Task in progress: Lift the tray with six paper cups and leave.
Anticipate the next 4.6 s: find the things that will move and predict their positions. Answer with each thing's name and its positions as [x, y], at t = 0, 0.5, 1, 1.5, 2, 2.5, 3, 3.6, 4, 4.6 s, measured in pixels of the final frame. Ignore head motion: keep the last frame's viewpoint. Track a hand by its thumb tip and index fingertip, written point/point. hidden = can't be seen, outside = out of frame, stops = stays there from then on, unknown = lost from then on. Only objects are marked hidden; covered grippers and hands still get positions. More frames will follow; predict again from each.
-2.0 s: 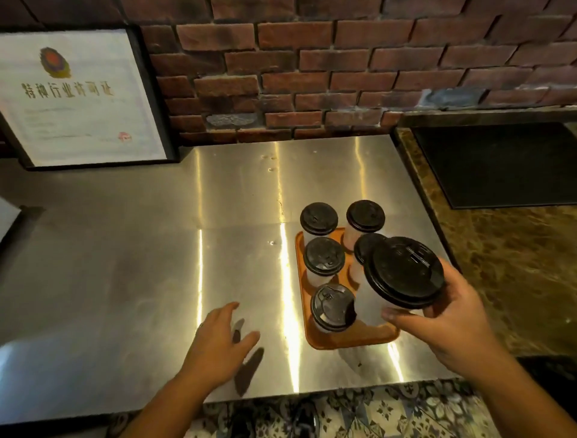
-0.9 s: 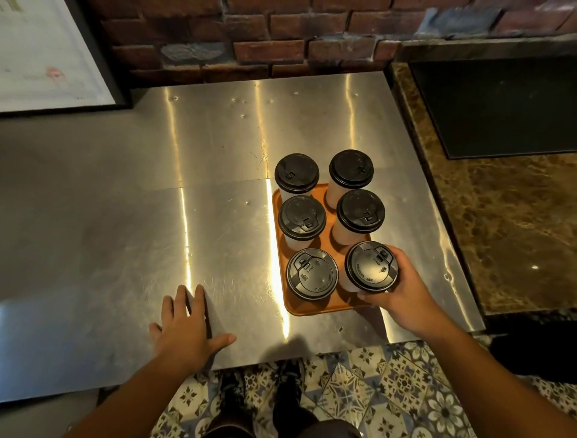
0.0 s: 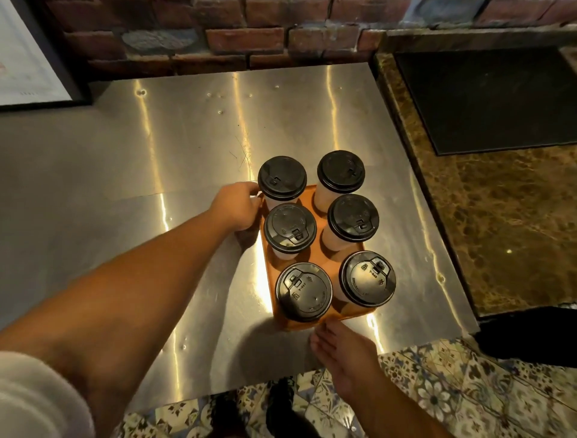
white paper cup with black lid: [364, 281] [365, 281] [358, 263] [325, 227] [280, 220] [278, 223] [283, 222] [281, 229] [286, 237] [283, 248]
orange rectangular tray: [316, 256] [316, 256] [300, 258] [267, 263] [236, 274] [229, 275] [232, 272] [227, 279] [229, 288] [224, 307]
white paper cup with black lid: [282, 182] [282, 181] [244, 202] [196, 257] [163, 306] [161, 308] [168, 307] [155, 323] [156, 339] [141, 356]
white paper cup with black lid: [339, 178] [339, 178] [296, 177] [218, 201] [159, 240] [158, 241] [165, 240] [156, 247] [156, 255] [146, 265]
white paper cup with black lid: [289, 231] [290, 232] [271, 245] [254, 270] [229, 291] [227, 295] [234, 294] [224, 310] [229, 323] [222, 339]
white paper cup with black lid: [350, 223] [349, 223] [323, 216] [266, 214] [213, 232] [210, 233] [215, 230] [208, 237] [211, 246] [202, 258]
white paper cup with black lid: [304, 292] [304, 292] [309, 298] [317, 283] [292, 278] [288, 280] [291, 280] [286, 295] [290, 306] [289, 324]
left hand: [261, 197]/[261, 188] [260, 202]/[259, 204] [224, 219]/[224, 222] [188, 284]/[187, 284] [174, 342]/[168, 337] [150, 311]/[153, 295] [167, 279]/[166, 274] [162, 282]/[153, 283] [155, 290]/[157, 286] [137, 306]/[151, 308]
right hand: [320, 320]/[319, 324] [299, 326]/[297, 324] [320, 328]/[320, 328] [344, 302]/[339, 302] [317, 282]/[315, 285] [320, 269]/[313, 271] [311, 259]/[307, 253] [290, 262]/[290, 246] [293, 264]/[289, 261] [302, 269]/[293, 279]

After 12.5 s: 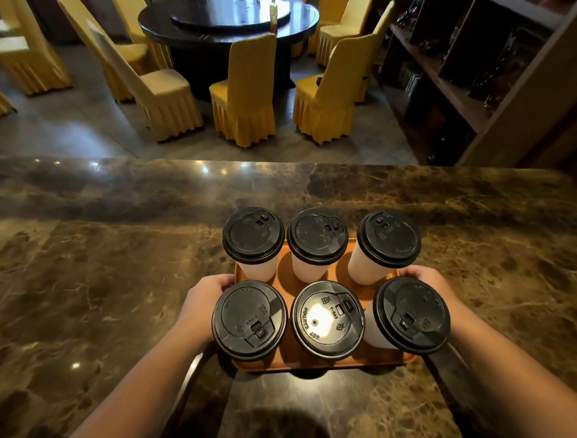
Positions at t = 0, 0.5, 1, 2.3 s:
white paper cup with black lid: [250, 321] [251, 319] [252, 317] [254, 308]
white paper cup with black lid: [327, 321] [326, 320] [325, 319] [323, 308]
white paper cup with black lid: [408, 316] [405, 316] [403, 317] [399, 306]

